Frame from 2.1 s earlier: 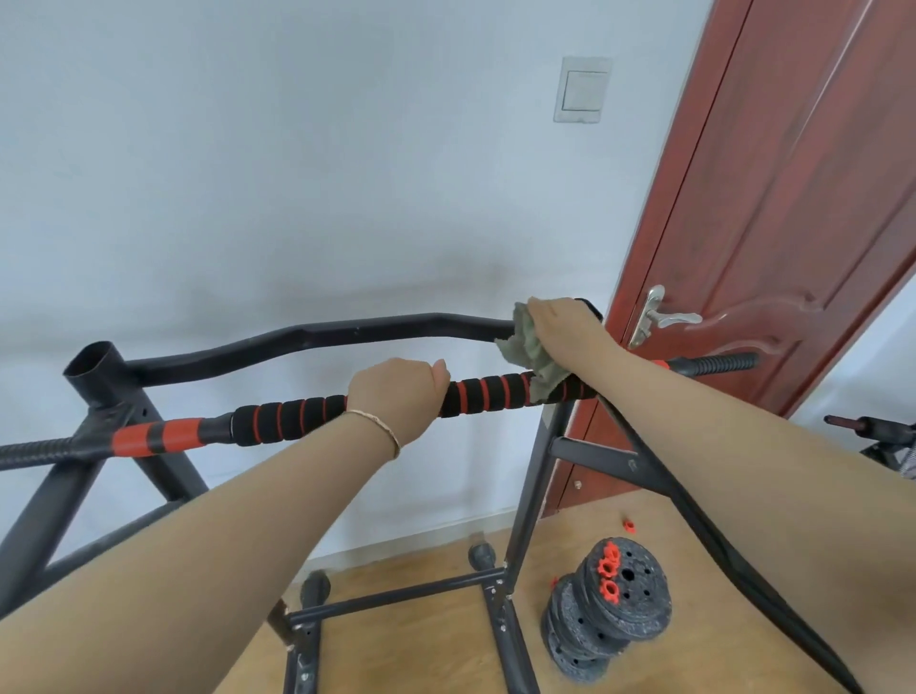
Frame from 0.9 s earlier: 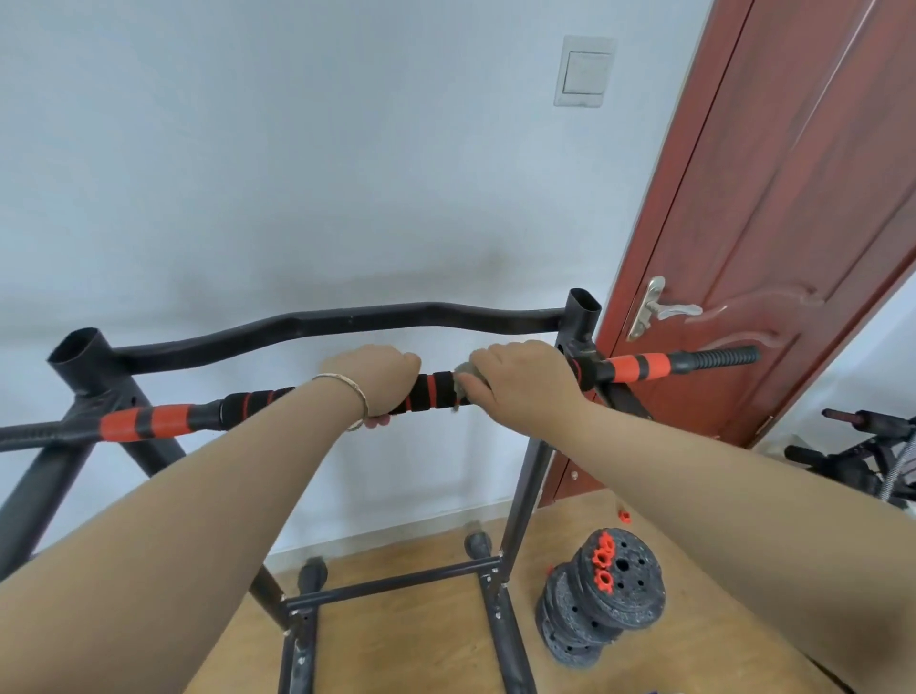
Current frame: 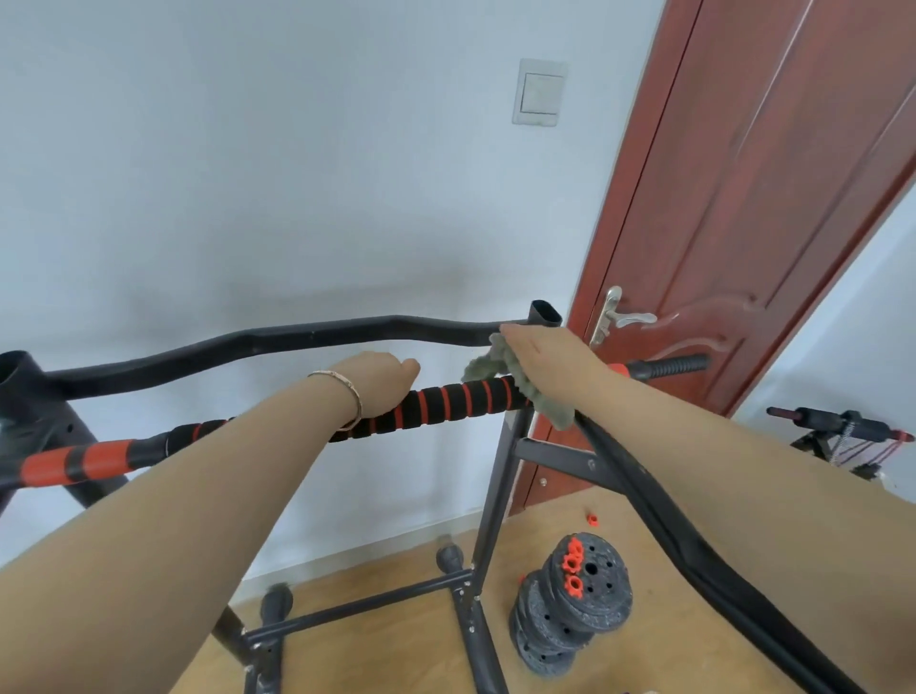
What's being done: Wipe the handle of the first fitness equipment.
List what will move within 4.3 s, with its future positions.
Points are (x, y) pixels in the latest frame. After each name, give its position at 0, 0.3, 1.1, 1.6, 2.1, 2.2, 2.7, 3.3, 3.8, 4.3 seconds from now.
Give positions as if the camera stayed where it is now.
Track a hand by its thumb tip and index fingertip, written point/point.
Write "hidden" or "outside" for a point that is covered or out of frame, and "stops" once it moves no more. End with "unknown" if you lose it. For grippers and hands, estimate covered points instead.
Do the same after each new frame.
green cleaning cloth: (515, 375) (487, 416) (459, 399) (464, 343) (416, 382) (414, 373) (391, 347) (413, 352) (432, 389) (446, 371)
left hand: (403, 369)/(388, 403) (406, 382)/(394, 417) (386, 375)/(367, 414) (365, 372)/(361, 388) (322, 394)/(340, 380) (319, 394)/(337, 377) (300, 377)/(292, 396) (285, 419)/(297, 407) (349, 396)/(363, 387) (355, 402)/(360, 397)
right hand: (506, 345)/(507, 361) (483, 388)/(487, 382) (467, 382)/(488, 386) (479, 338)/(476, 328) (434, 376)/(444, 371) (429, 354)/(449, 375) (418, 370)/(422, 367) (417, 329)/(425, 356) (435, 385)/(432, 364) (442, 347)/(449, 368)

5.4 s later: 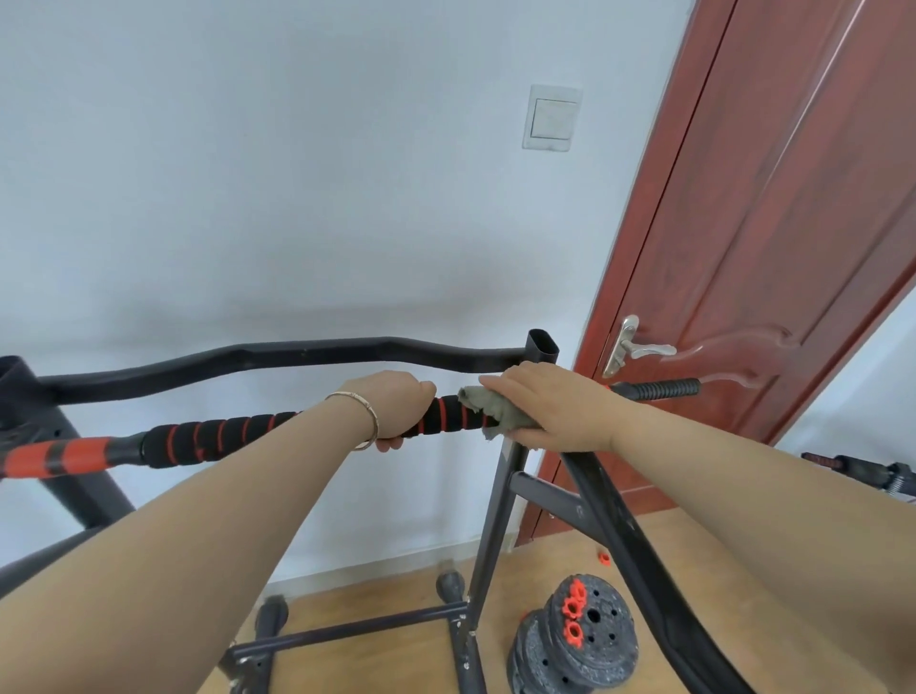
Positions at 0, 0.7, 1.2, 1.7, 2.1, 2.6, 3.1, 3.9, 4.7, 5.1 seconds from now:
green cleaning cloth: (494, 409) (501, 414) (469, 359) (451, 429) (439, 369) (373, 379) (298, 372) (209, 428) (250, 507) (267, 471)
left hand: (416, 390)/(408, 422) (418, 390)/(407, 427) (345, 381)/(347, 389) (307, 429)/(319, 420) (319, 413)/(316, 412) (356, 367)/(354, 378) (235, 356)/(233, 366) (166, 396)/(176, 419) (229, 501)/(251, 494) (220, 458)/(215, 464)
right hand: (505, 428)/(483, 382) (485, 403)/(514, 398) (459, 331)/(464, 359) (406, 380)/(430, 403) (428, 292)/(419, 336) (379, 348)/(376, 354) (331, 347)/(322, 353) (212, 377)/(215, 355) (325, 432)/(320, 418) (332, 418)/(330, 427)

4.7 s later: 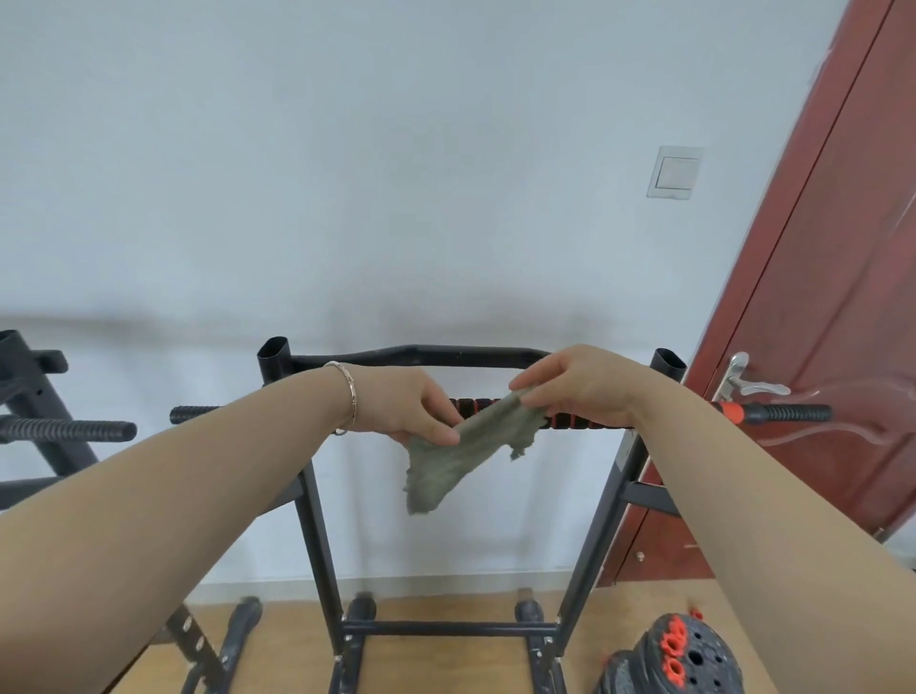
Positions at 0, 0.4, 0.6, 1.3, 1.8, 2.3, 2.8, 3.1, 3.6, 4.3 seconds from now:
green cleaning cloth: (467, 446) (472, 425) (484, 422) (504, 412) (458, 391) (402, 351) (503, 410) (506, 404) (482, 400) (302, 436)
left hand: (460, 436)/(470, 436) (446, 409)/(434, 417) (450, 393)/(450, 388) (518, 411)/(478, 402) (444, 370)/(448, 355) (383, 350)/(384, 324) (510, 429)/(487, 400) (506, 408)/(478, 401) (464, 406)/(463, 392) (324, 403)/(320, 400)
right hand: (520, 399)/(511, 391) (521, 391)/(516, 399) (528, 381)/(523, 385) (553, 397)/(546, 387) (569, 409)/(566, 415) (545, 388)/(534, 385) (551, 399)/(544, 400) (547, 394)/(542, 400) (556, 406)/(545, 401) (392, 411)/(385, 405)

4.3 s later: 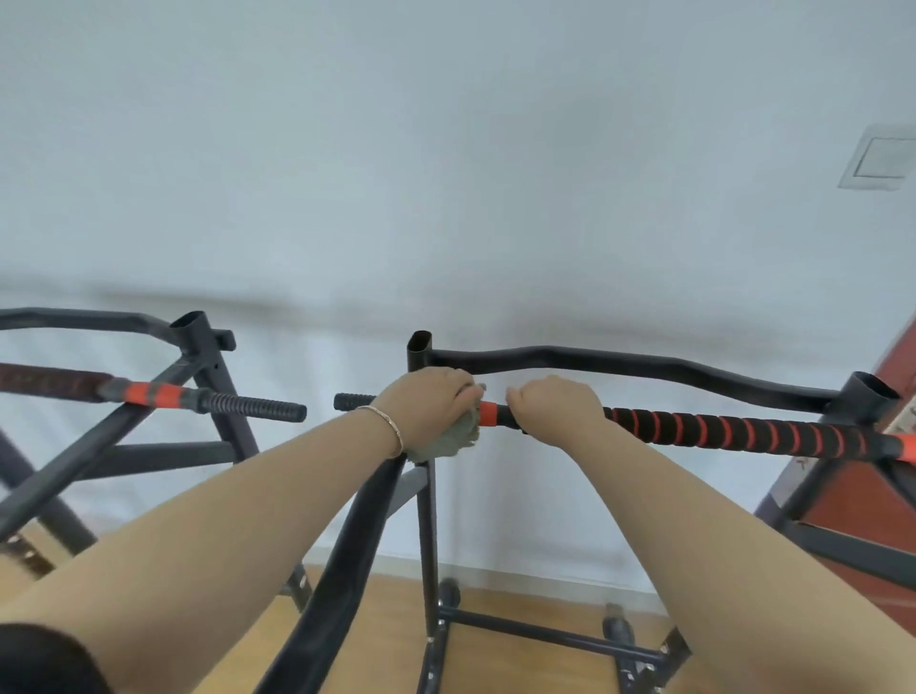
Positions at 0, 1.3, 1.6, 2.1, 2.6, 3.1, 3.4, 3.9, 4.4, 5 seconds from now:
green cleaning cloth: (451, 434) (533, 416) (506, 437) (421, 417) (406, 420) (396, 413) (391, 415) (357, 395) (398, 381) (375, 455)
left hand: (475, 403)/(466, 399) (542, 417)/(505, 418) (537, 391)/(512, 425) (420, 415)/(401, 412) (396, 392)/(367, 418) (354, 398)/(368, 378) (348, 396)/(357, 382) (323, 385)/(333, 366) (388, 342)/(391, 379) (311, 409)/(311, 412)
right hand: (534, 416)/(529, 409) (568, 392)/(579, 421) (602, 427)/(594, 422) (574, 395)/(583, 417) (488, 422)/(468, 392) (492, 417)/(472, 395) (488, 411)/(466, 388) (484, 403)/(472, 393) (412, 387)/(413, 395) (400, 421)/(390, 415)

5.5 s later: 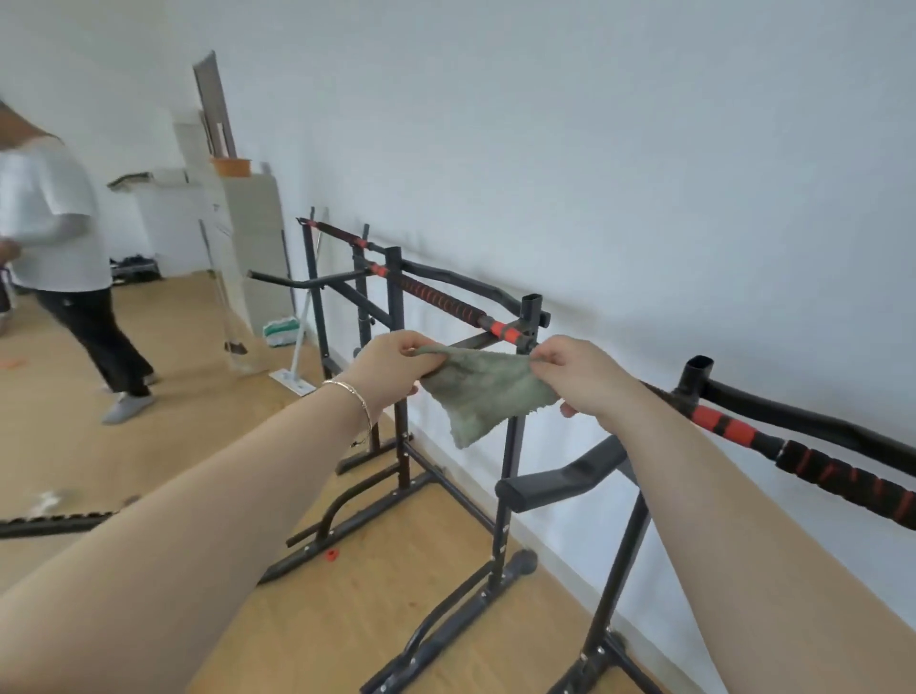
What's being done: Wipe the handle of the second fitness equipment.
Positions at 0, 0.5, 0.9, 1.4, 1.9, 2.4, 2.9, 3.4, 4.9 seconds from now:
green cleaning cloth: (484, 389) (301, 389) (231, 393) (237, 378) (286, 325) (332, 280) (440, 270) (498, 324) (548, 371)
left hand: (443, 348)/(445, 355) (258, 367)/(259, 373) (190, 376)/(189, 379) (190, 356)/(192, 364) (246, 301)/(247, 301) (306, 258)/(307, 259) (423, 241)/(423, 245) (496, 280)/(495, 283) (497, 327)/(509, 320)
right hand: (538, 361)/(527, 364) (359, 357)/(340, 355) (292, 366)/(276, 361) (284, 346)/(284, 345) (336, 298)/(334, 297) (375, 273)/(368, 270) (480, 254)/(475, 256) (551, 301)/(555, 300) (560, 342)/(560, 361)

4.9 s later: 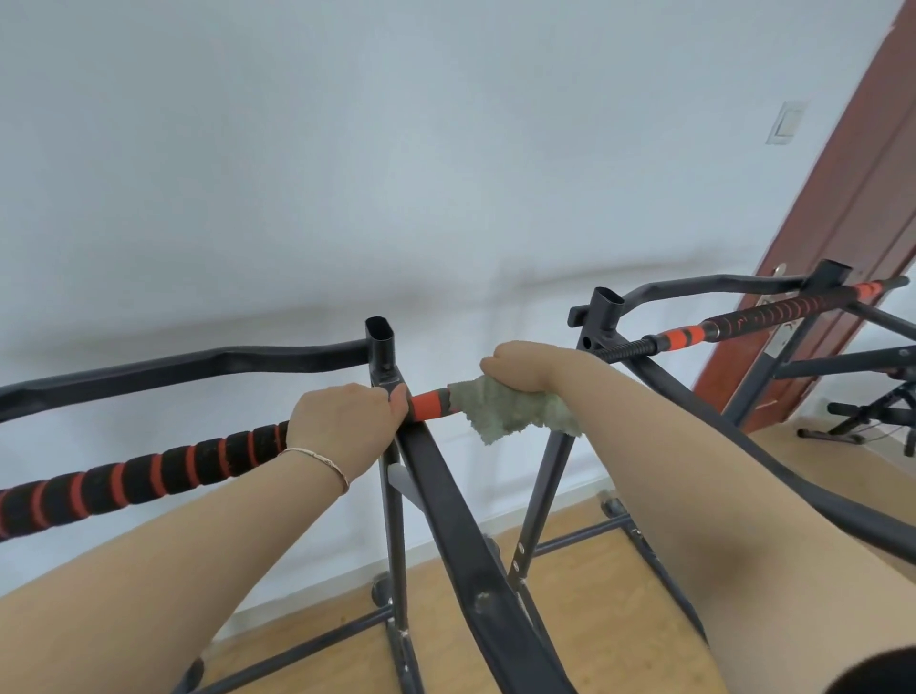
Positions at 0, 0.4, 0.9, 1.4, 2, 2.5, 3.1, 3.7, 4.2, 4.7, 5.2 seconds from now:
green cleaning cloth: (508, 408) (489, 401) (508, 395) (513, 399) (503, 400) (503, 376) (455, 429) (436, 382) (405, 402) (411, 399) (434, 407)
left hand: (376, 412)/(387, 386) (364, 418)/(396, 376) (358, 411)/(388, 364) (355, 408)/(387, 361) (361, 400)/(390, 364) (359, 403)/(389, 357) (340, 405)/(340, 407) (318, 416)/(339, 404) (321, 411)/(335, 404) (319, 417)/(334, 414) (322, 413)/(338, 406)
right hand: (491, 362)/(504, 384) (512, 375)/(527, 387) (520, 356)/(539, 375) (522, 351)/(541, 377) (514, 379)/(516, 377) (506, 323)/(509, 355) (414, 403)/(429, 388) (441, 332)/(449, 363) (403, 401)/(436, 393) (432, 402)/(432, 379) (421, 385)/(448, 384)

